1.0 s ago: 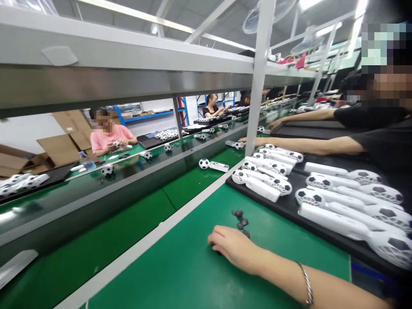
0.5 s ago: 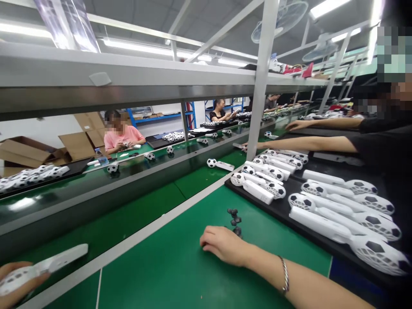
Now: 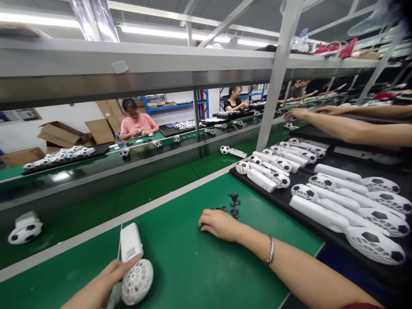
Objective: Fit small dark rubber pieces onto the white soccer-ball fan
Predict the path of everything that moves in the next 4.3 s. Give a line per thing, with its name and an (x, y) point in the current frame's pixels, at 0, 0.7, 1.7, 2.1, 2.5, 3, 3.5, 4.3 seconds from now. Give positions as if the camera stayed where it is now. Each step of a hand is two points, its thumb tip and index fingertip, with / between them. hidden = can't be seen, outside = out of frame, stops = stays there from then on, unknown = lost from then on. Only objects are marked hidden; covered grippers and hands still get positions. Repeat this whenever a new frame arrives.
white soccer-ball handheld fan: (134, 264) (189, 237) (189, 236) (189, 235) (177, 240) stops
small dark rubber piece: hidden (199, 229) (195, 242) (195, 243) (184, 248) (181, 246) stops
small dark rubber piece: hidden hidden (209, 214) (209, 214) (211, 217) (199, 224) (195, 236) (190, 244)
left hand: outside/(136, 254) (194, 251)/(186, 221) (195, 247)/(188, 222) (194, 245)/(189, 224) (174, 245)/(186, 222) (171, 241)/(188, 221) (187, 253)/(188, 221) (194, 247)/(188, 223)
right hand: (202, 228)/(202, 229) (201, 228)/(202, 228) (194, 246)/(192, 221) (194, 242)/(191, 224) (214, 212)/(216, 210) (202, 224)/(202, 224) (198, 236)/(197, 236) (192, 244)/(188, 227)

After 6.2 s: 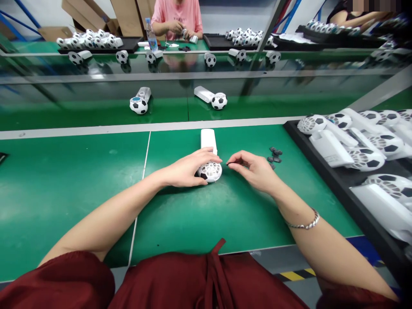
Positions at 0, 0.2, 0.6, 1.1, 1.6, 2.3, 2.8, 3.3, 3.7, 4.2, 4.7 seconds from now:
white soccer-ball handheld fan: (209, 160) (209, 160) (210, 159) (209, 158) (210, 158) (209, 154) (215, 155) (218, 162) stops
small dark rubber piece: (228, 166) (229, 166) (226, 169) (217, 178) (216, 176) (213, 174) (202, 173) (200, 175) (200, 174) hidden hidden
small dark rubber piece: (253, 159) (253, 159) (253, 159) (253, 159) (253, 159) (252, 158) (252, 158) (235, 159) (230, 164) (221, 172) (214, 176)
left hand: (206, 182)/(224, 164) (210, 184)/(224, 161) (211, 182)/(224, 162) (216, 181)/(223, 162) (214, 180)/(223, 164) (219, 179)/(210, 153) (208, 177)/(213, 158) (203, 177)/(219, 162) (210, 179)/(217, 162) (209, 178)/(218, 163) (213, 180)/(220, 164)
right hand: (230, 165)/(228, 163) (231, 166)/(224, 163) (228, 171)/(226, 169) (220, 178)/(220, 178) (218, 176)/(222, 172) (249, 155)/(252, 152) (251, 160)/(252, 159) (236, 160)/(232, 158) (231, 165)/(226, 160) (223, 174)/(223, 175) (217, 176)/(217, 177)

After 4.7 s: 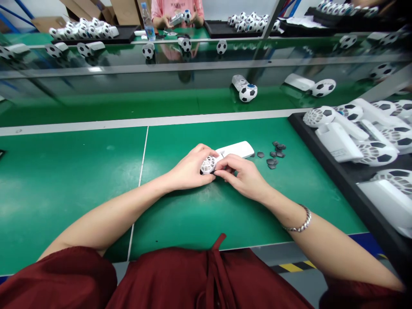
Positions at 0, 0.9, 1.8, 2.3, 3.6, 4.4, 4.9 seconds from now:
white soccer-ball handheld fan: (220, 156) (221, 155) (223, 156) (219, 152) (211, 142) stops
small dark rubber piece: (213, 173) (213, 169) (215, 168) (212, 161) (208, 158) (208, 157) (200, 161)
left hand: (213, 176)/(220, 159) (214, 173)/(219, 159) (215, 174)/(218, 155) (215, 167)/(213, 150) (211, 144)/(204, 138) (210, 145)/(204, 138) (208, 154)/(202, 141)
right hand: (218, 172)/(217, 173) (215, 169)/(223, 170) (289, 143)/(287, 139) (267, 148)/(264, 144) (261, 155)/(250, 153) (249, 150)/(238, 144) (245, 151)/(240, 142)

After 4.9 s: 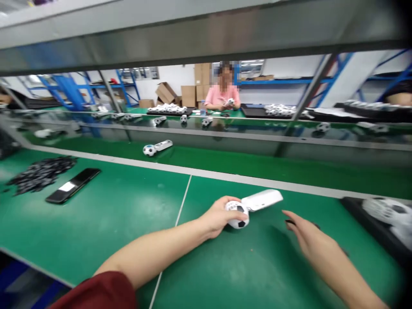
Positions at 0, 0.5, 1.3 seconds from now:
white soccer-ball handheld fan: (251, 206) (250, 206) (227, 155)
left hand: (248, 219)/(240, 202) (249, 221)/(241, 202) (231, 160)/(219, 151)

